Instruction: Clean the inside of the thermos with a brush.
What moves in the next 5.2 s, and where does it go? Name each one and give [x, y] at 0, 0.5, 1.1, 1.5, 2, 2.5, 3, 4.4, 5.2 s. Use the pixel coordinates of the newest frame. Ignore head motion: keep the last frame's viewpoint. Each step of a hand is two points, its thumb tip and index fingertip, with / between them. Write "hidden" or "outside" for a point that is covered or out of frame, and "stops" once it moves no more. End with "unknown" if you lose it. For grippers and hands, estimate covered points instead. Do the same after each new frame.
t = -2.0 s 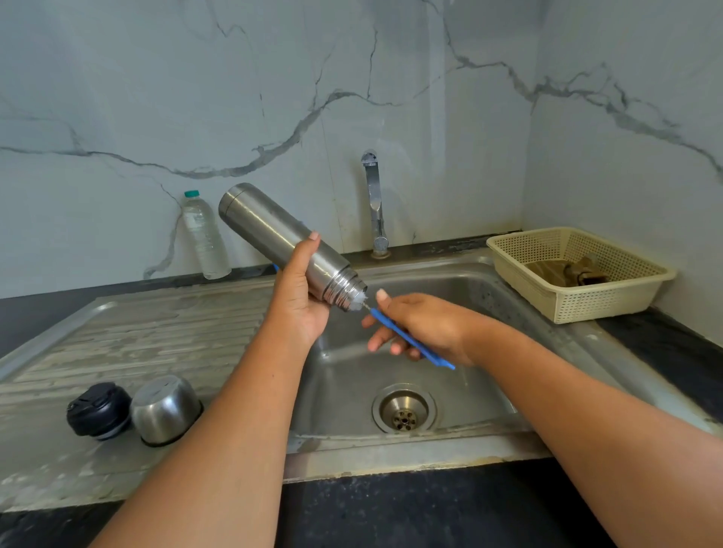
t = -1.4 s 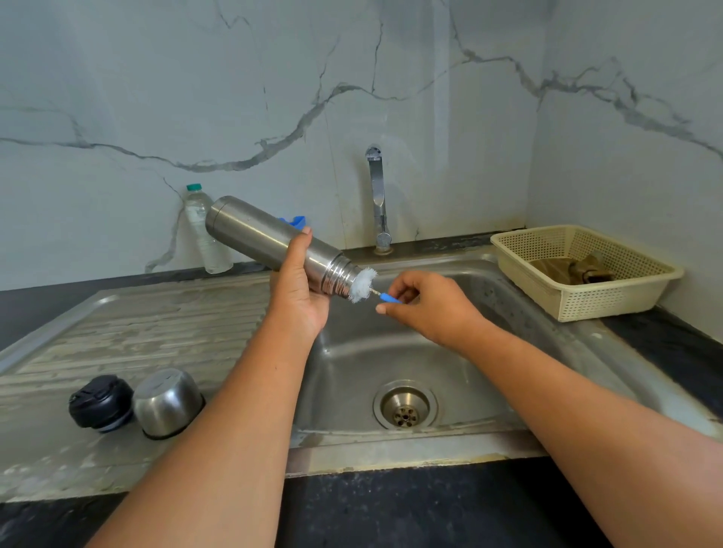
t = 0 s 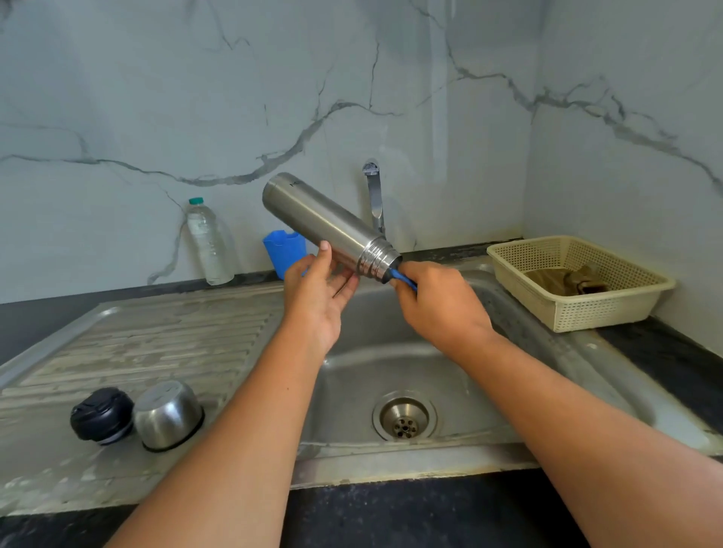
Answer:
stainless steel thermos: [329, 226] [262, 262] [288, 253] [306, 248] [294, 255] [273, 250] [303, 252] [282, 249] [313, 248]
blue-handled bottle brush with white bristles: [394, 273] [370, 308] [373, 305] [385, 297] [371, 309] [378, 311] [376, 310] [372, 311] [388, 294]
left hand: [327, 242]/[331, 254] [284, 235]/[299, 249] [312, 238]/[323, 249] [324, 232]/[340, 245] [311, 228]/[327, 248] [298, 231]/[312, 243] [324, 239]/[343, 256] [301, 230]/[320, 245] [322, 231]/[328, 252]
right hand: [398, 279]/[399, 279] [371, 335]/[392, 335] [387, 339]/[395, 334] [396, 323]/[399, 322] [391, 339]/[394, 334] [396, 351]/[406, 333] [384, 345]/[393, 333] [388, 350]/[397, 335] [396, 318]/[398, 318]

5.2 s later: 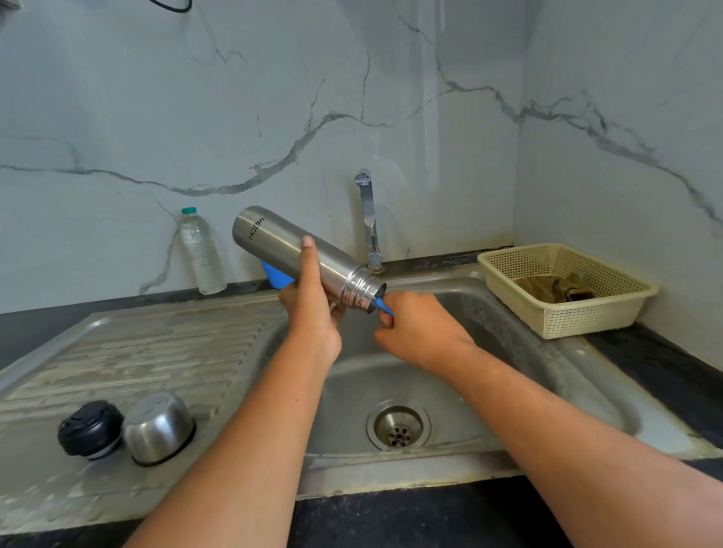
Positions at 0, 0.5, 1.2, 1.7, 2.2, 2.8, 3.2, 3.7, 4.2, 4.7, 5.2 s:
stainless steel thermos: [305, 258] [299, 277] [273, 285] [258, 281] [290, 282] [273, 288] [264, 287] [270, 279] [310, 265] [262, 279] [286, 270]
blue-handled bottle brush with white bristles: [380, 303] [375, 308] [354, 311] [354, 306] [363, 296] [356, 310] [356, 311] [355, 308] [379, 293] [357, 313] [366, 305]
left hand: [314, 240]/[320, 261] [287, 241]/[321, 260] [280, 255]/[303, 270] [263, 252]/[290, 261] [270, 253]/[290, 279] [263, 244]/[290, 267] [265, 256]/[285, 269] [268, 254]/[292, 264] [295, 250]/[310, 268] [270, 251]/[295, 264] [296, 244]/[315, 259]
right hand: [388, 326]/[390, 326] [377, 310]/[382, 304] [361, 326]/[372, 328] [362, 321]/[378, 324] [373, 296]/[376, 295] [364, 313]/[373, 325] [367, 313]/[392, 332] [364, 312]/[388, 332] [382, 292]/[391, 304] [363, 319]/[388, 336] [367, 311]/[382, 332]

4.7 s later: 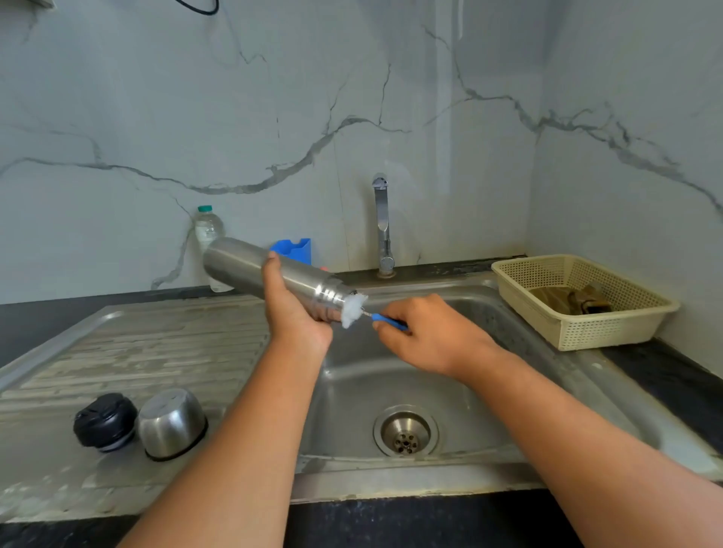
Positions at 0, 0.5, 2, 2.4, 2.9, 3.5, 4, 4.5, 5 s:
stainless steel thermos: [278, 279] [301, 271] [298, 272] [266, 285] [277, 284] [268, 279] [263, 279] [261, 279] [271, 272]
blue-handled bottle brush with white bristles: [373, 316] [382, 309] [384, 310] [379, 316] [388, 316] [380, 321] [376, 313] [380, 299] [385, 332]
left hand: [287, 251]/[310, 265] [313, 245]/[330, 261] [309, 247]/[319, 260] [277, 253]/[289, 268] [288, 253]/[297, 267] [278, 250]/[286, 266] [274, 249]/[282, 266] [277, 249]/[281, 268] [275, 244]/[295, 252]
right hand: [378, 323]/[403, 341] [382, 315]/[396, 336] [383, 320]/[400, 336] [391, 308]/[398, 334] [397, 325]/[407, 324] [387, 311]/[400, 341] [380, 312]/[393, 335] [385, 305]/[393, 313] [384, 319]/[378, 348]

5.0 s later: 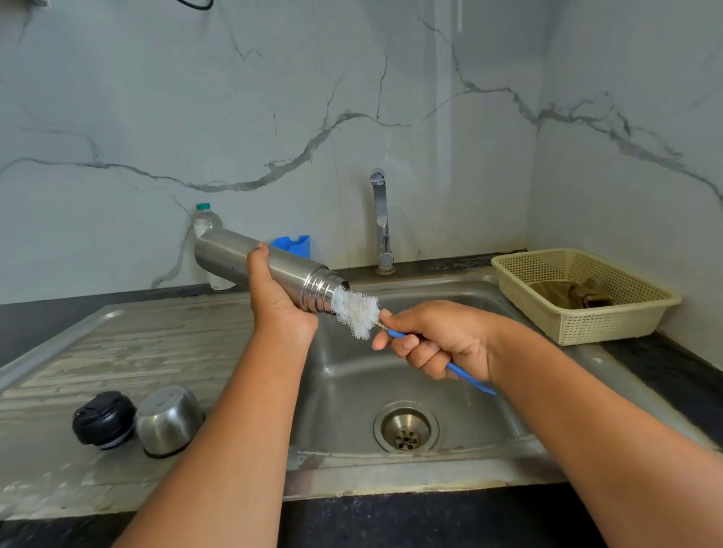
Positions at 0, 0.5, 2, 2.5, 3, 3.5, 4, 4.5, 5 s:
stainless steel thermos: [269, 269] [244, 280] [294, 262] [305, 270] [241, 245] [225, 249] [233, 253] [234, 249] [225, 267]
blue-handled bottle brush with white bristles: [383, 328] [370, 297] [390, 290] [385, 298] [351, 316] [360, 311] [358, 319] [361, 319] [356, 298]
left hand: [272, 241]/[293, 249] [257, 248]/[261, 268] [292, 255]/[299, 270] [276, 229]/[311, 263] [268, 227]/[287, 243] [269, 229]/[272, 246] [272, 238]/[283, 250] [277, 235]/[276, 248] [264, 243]/[261, 262]
right hand: [382, 315]/[376, 345] [380, 300]/[396, 312] [396, 293]/[417, 313] [394, 300]/[407, 312] [355, 317]/[360, 343] [364, 342]/[378, 324] [363, 313]/[365, 343] [363, 343]/[374, 330] [367, 304]/[388, 307]

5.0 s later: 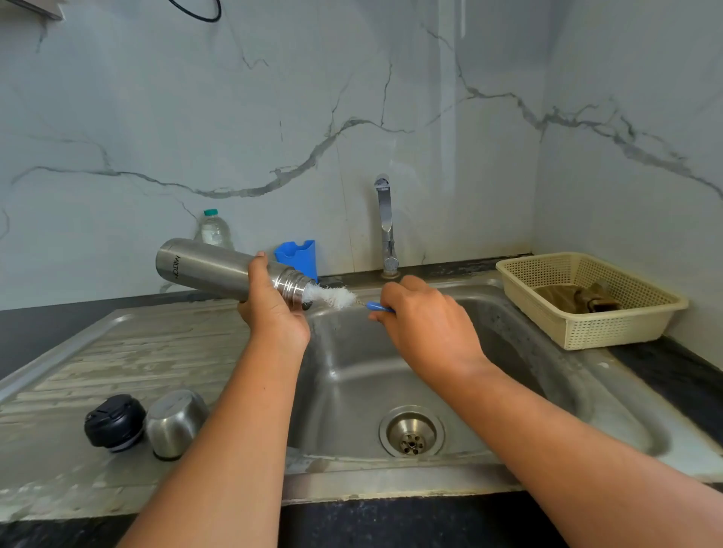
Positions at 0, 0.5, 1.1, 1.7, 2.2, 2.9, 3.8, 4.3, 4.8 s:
stainless steel thermos: [233, 272] [255, 262] [235, 273] [258, 257] [237, 268] [240, 263] [251, 262] [240, 271] [239, 269]
blue-handled bottle brush with white bristles: [361, 303] [365, 328] [370, 296] [373, 327] [372, 301] [367, 318] [368, 328] [364, 308] [362, 323]
left hand: [271, 249]/[268, 267] [280, 246]/[296, 253] [277, 248]/[271, 265] [289, 244]/[301, 253] [278, 248]/[272, 263] [278, 243]/[284, 256] [275, 244]/[294, 253] [267, 249]/[281, 262] [267, 248]/[283, 259]
right hand: [372, 309]/[393, 311] [374, 322]/[376, 353] [385, 300]/[390, 302] [381, 320]/[376, 354] [388, 304]/[400, 311] [375, 315]/[382, 344] [375, 316]/[380, 350] [370, 306]/[396, 328] [369, 315]/[374, 352]

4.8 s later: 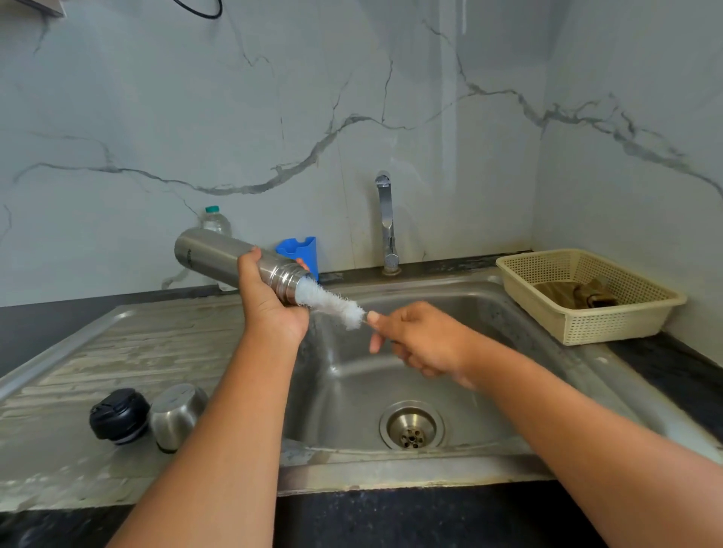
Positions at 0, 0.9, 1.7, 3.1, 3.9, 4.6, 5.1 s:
stainless steel thermos: [241, 264] [226, 265] [221, 260] [230, 265] [227, 268] [242, 263] [221, 263]
blue-handled bottle brush with white bristles: [363, 319] [362, 307] [378, 300] [380, 321] [382, 300] [394, 318] [387, 289]
left hand: [269, 244]/[284, 255] [263, 240]/[267, 250] [269, 240]/[255, 259] [265, 243]/[275, 258] [266, 244]/[263, 260] [269, 242]/[288, 251] [264, 239]/[258, 253]
right hand: [369, 310]/[375, 346] [371, 305]/[388, 334] [390, 307]/[404, 307] [385, 312]/[393, 347] [388, 301]/[402, 308] [400, 307]/[403, 342] [398, 294]/[409, 304]

